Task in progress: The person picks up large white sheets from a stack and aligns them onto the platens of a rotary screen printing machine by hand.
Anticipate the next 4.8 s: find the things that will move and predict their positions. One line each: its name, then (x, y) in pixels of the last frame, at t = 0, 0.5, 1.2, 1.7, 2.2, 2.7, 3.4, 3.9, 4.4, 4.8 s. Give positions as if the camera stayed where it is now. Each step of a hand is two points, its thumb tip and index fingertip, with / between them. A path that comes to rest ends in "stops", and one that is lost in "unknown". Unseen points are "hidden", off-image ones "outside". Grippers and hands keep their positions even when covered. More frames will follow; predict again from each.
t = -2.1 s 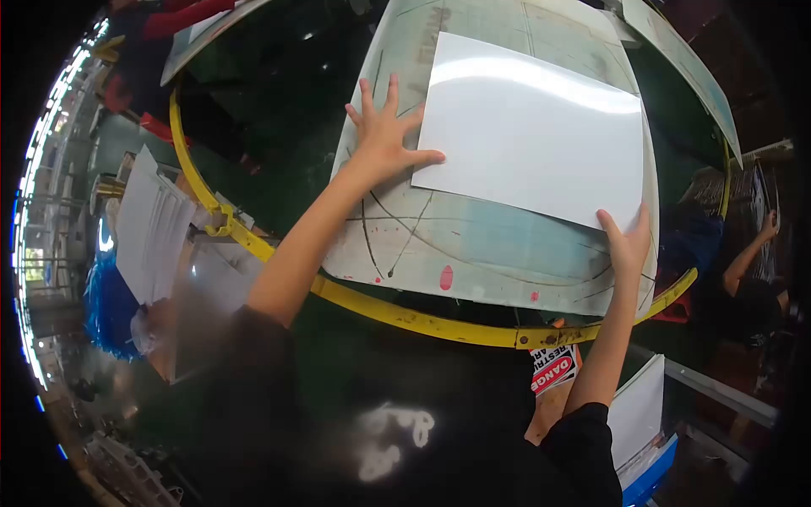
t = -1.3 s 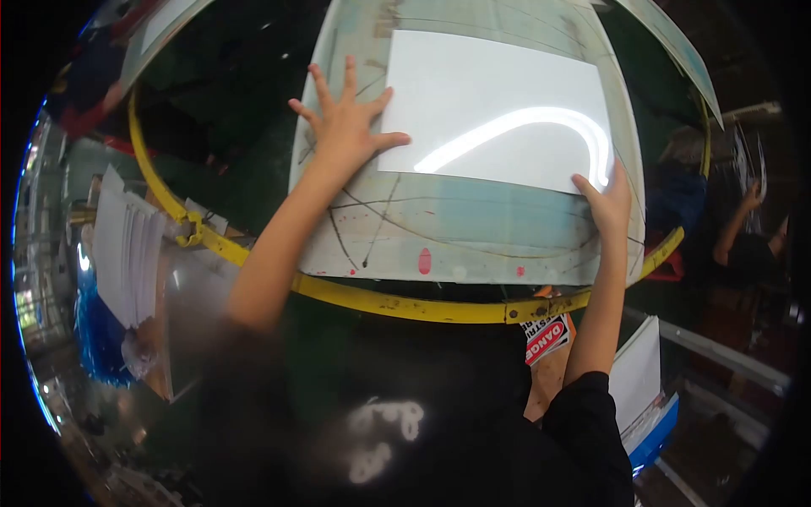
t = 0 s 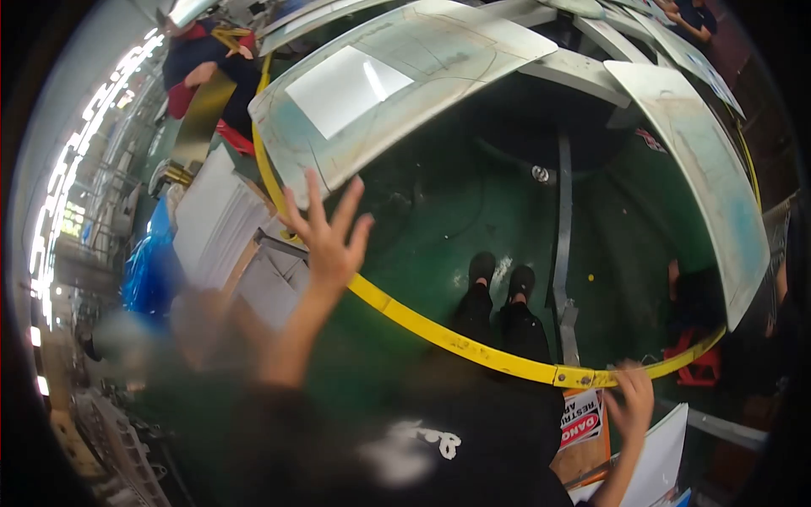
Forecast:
glossy white sheet: hidden hidden (679, 431) (634, 218) (587, 186) (578, 190) (585, 196) (600, 211) stops
left hand: (365, 222)/(361, 188) (514, 340)/(534, 324) (617, 452)/(631, 420) (572, 248)/(559, 208) (519, 212)/(508, 160) (507, 221)/(497, 164) (507, 218)/(502, 162) (535, 258)/(551, 221) (561, 421)/(582, 413) (564, 420)/(586, 413)
right hand: (608, 398)/(618, 372) (605, 493)/(624, 493) (751, 380)/(740, 390) (690, 327)/(700, 316) (640, 256)/(676, 249) (631, 256)/(667, 248) (627, 257)/(662, 253) (656, 378)/(678, 351) outside outside

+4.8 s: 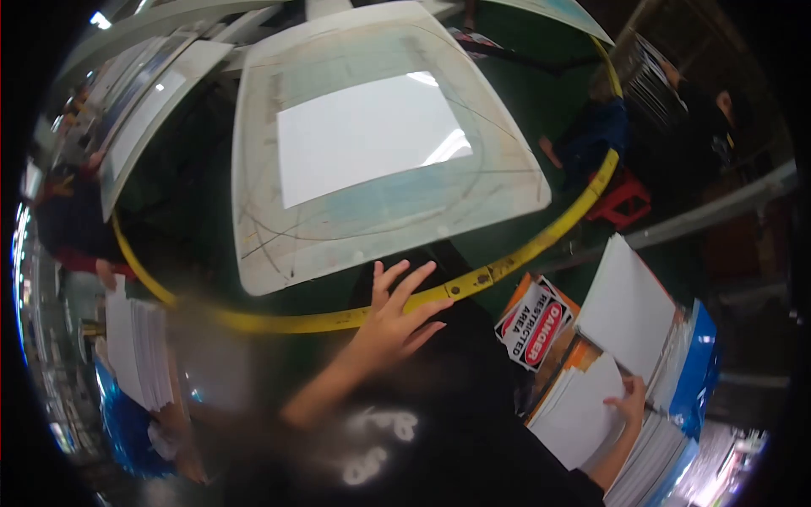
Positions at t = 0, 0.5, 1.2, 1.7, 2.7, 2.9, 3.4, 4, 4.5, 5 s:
glossy white sheet: (578, 412) (592, 427) (589, 269) (462, 153) (329, 130) (323, 133) (314, 136) (317, 135) (328, 132) (343, 135)
left hand: (436, 324)/(447, 302) (438, 318)/(452, 299) (510, 340)/(519, 310) (369, 221)/(374, 201) (292, 191)/(277, 157) (293, 192)/(277, 159) (292, 190)/(280, 164) (293, 191)/(280, 165) (289, 190)/(275, 162) (290, 185)/(306, 172)
right hand: (605, 404)/(626, 384) (655, 386)/(649, 390) (640, 181)/(633, 176) (584, 244)/(609, 225) (421, 144)/(459, 113) (420, 144)/(456, 111) (421, 146)/(457, 115) (423, 148)/(461, 117) (417, 150)/(426, 135) (434, 152)/(431, 138)

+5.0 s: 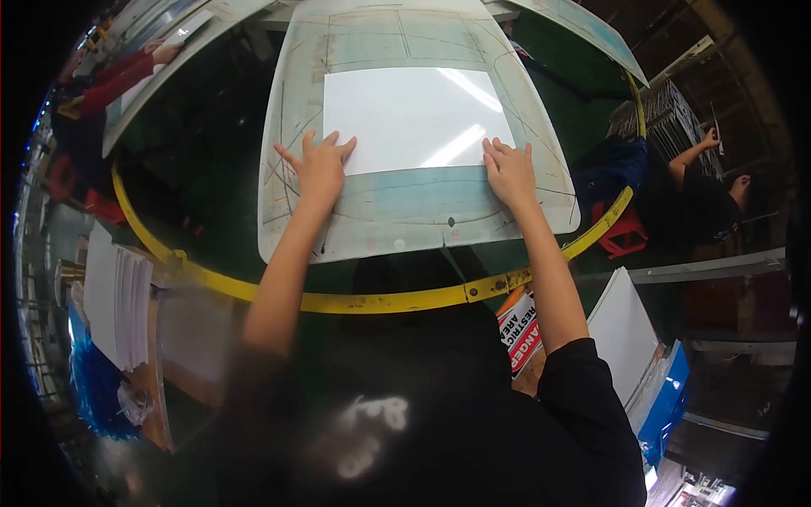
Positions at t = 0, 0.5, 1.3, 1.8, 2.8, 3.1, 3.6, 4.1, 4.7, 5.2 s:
glossy white sheet: hidden hidden hidden (585, 441) (510, 152) (435, 102) (408, 118) stops
left hand: (335, 154)/(353, 144) (345, 161)/(351, 137) (460, 303)/(475, 292) (472, 317)/(484, 310) (430, 209)/(414, 177) (364, 147)/(343, 115) (344, 164)/(321, 131) stops
right hand: (489, 157)/(486, 141) (543, 215)/(547, 188) (571, 415)/(605, 378) (626, 401)/(623, 404) (633, 218)/(644, 212) (527, 168)/(559, 150) (482, 147)/(522, 129) (481, 147)/(516, 129) stops

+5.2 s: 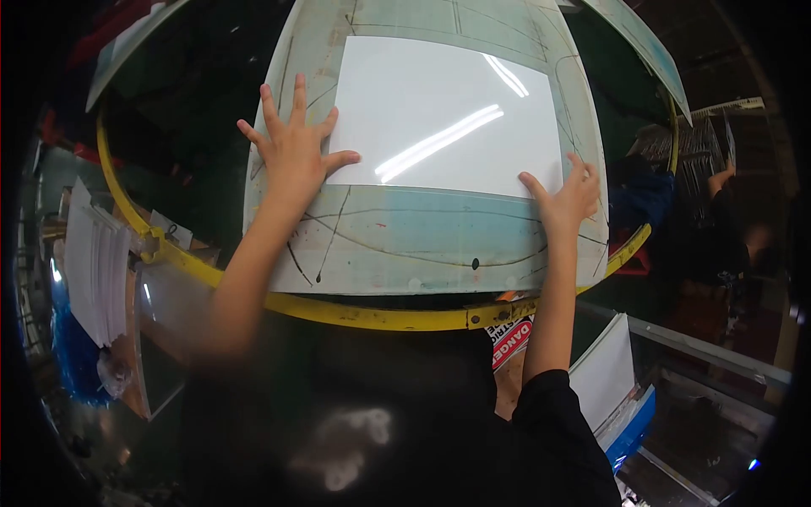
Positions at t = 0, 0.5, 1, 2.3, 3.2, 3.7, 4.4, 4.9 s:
glossy white sheet: (446, 114) (463, 121) (463, 121) (463, 121) (463, 121) hidden hidden hidden
glossy white sheet: hidden hidden (531, 449) (593, 403) (546, 252) (470, 138) (444, 110) (437, 110)
left hand: (355, 159)/(332, 115) (382, 272)/(345, 203) (445, 391)/(462, 355) (537, 446)/(564, 394) (448, 315)/(435, 291) (362, 190)/(345, 133) (349, 168)/(331, 103) (351, 170)/(333, 100)
right hand: (527, 176)/(567, 159) (597, 345)/(624, 320) (537, 452)/(576, 434) (662, 395)/(669, 398) (620, 321)/(640, 312) (581, 197)/(606, 188) (534, 168)/(592, 140) (532, 169)/(586, 140)

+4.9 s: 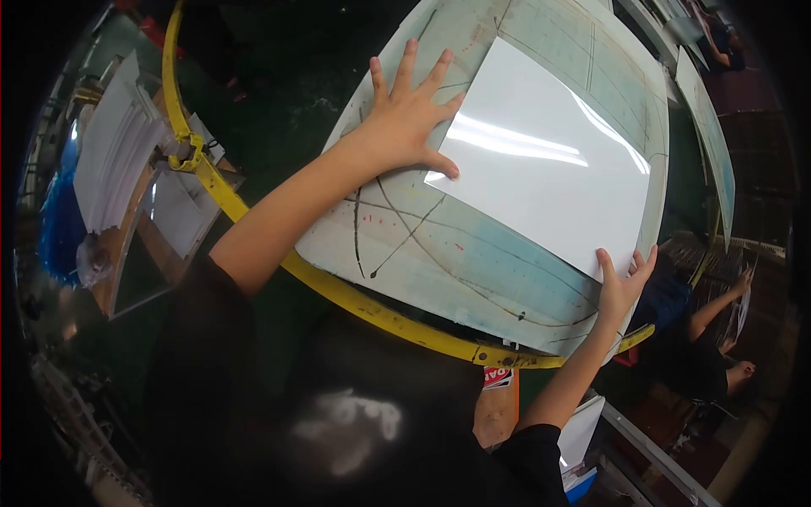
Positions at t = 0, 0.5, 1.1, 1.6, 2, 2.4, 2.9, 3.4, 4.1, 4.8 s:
glossy white sheet: (545, 156) (545, 158) (548, 157) (560, 161) (566, 176) stops
glossy white sheet: hidden hidden hidden hidden hidden (474, 483) (474, 483) (473, 490) (592, 475) (622, 235)
left hand: (450, 177)/(462, 99) (452, 177)/(457, 104) (450, 168)/(448, 110) (445, 152)/(443, 124) (419, 295)/(436, 272) (532, 386)/(550, 382) (538, 446)/(547, 449) (526, 440)/(537, 444) (524, 473)/(540, 456) (516, 234)/(524, 168)
right hand: (601, 251)/(653, 245) (600, 252)/(652, 243) (595, 250)/(625, 241) (592, 257)/(615, 238) (558, 423)/(602, 395) (483, 487)/(527, 479) (489, 486)/(522, 484) (530, 496)/(522, 495) (671, 469)/(670, 460) (627, 345)/(661, 342)

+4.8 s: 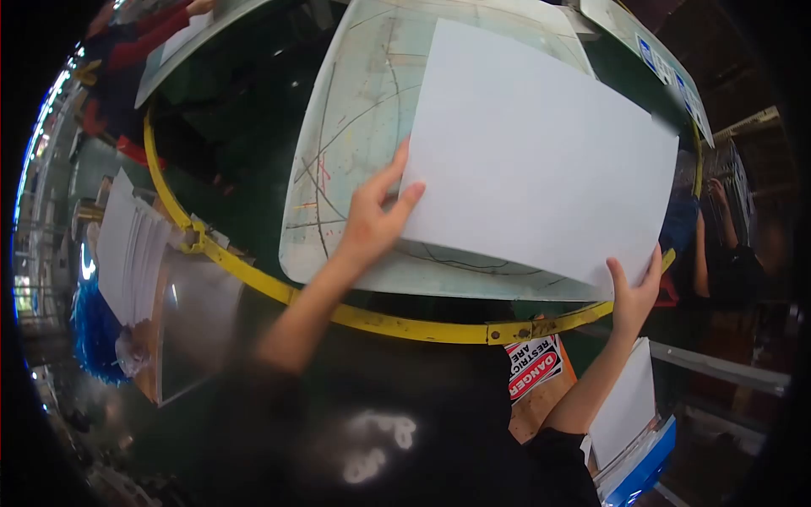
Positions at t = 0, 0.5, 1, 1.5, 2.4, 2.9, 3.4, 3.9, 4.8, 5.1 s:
glossy white sheet: (539, 155) (482, 129) (466, 133) (459, 134) (459, 135) (466, 131) (491, 142) stops
glossy white sheet: hidden hidden hidden hidden hidden hidden (560, 480) (560, 480) (560, 491) (574, 494)
left hand: (423, 190)/(410, 142) (390, 182)/(381, 118) (382, 185)/(372, 125) (378, 185)/(366, 128) (378, 185)/(370, 132) (369, 172)/(377, 127) (398, 357)/(397, 325) (523, 405)/(549, 388) (507, 403)/(534, 383) (513, 422)/(548, 407)
right hand: (615, 258)/(654, 241) (558, 193)/(610, 171) (547, 192)/(598, 165) (543, 190)/(592, 163) (544, 190)/(588, 158) (534, 192)/(543, 177) (584, 463)/(612, 445) (564, 474)/(594, 454) (593, 465)/(594, 464) (625, 457)/(612, 470)

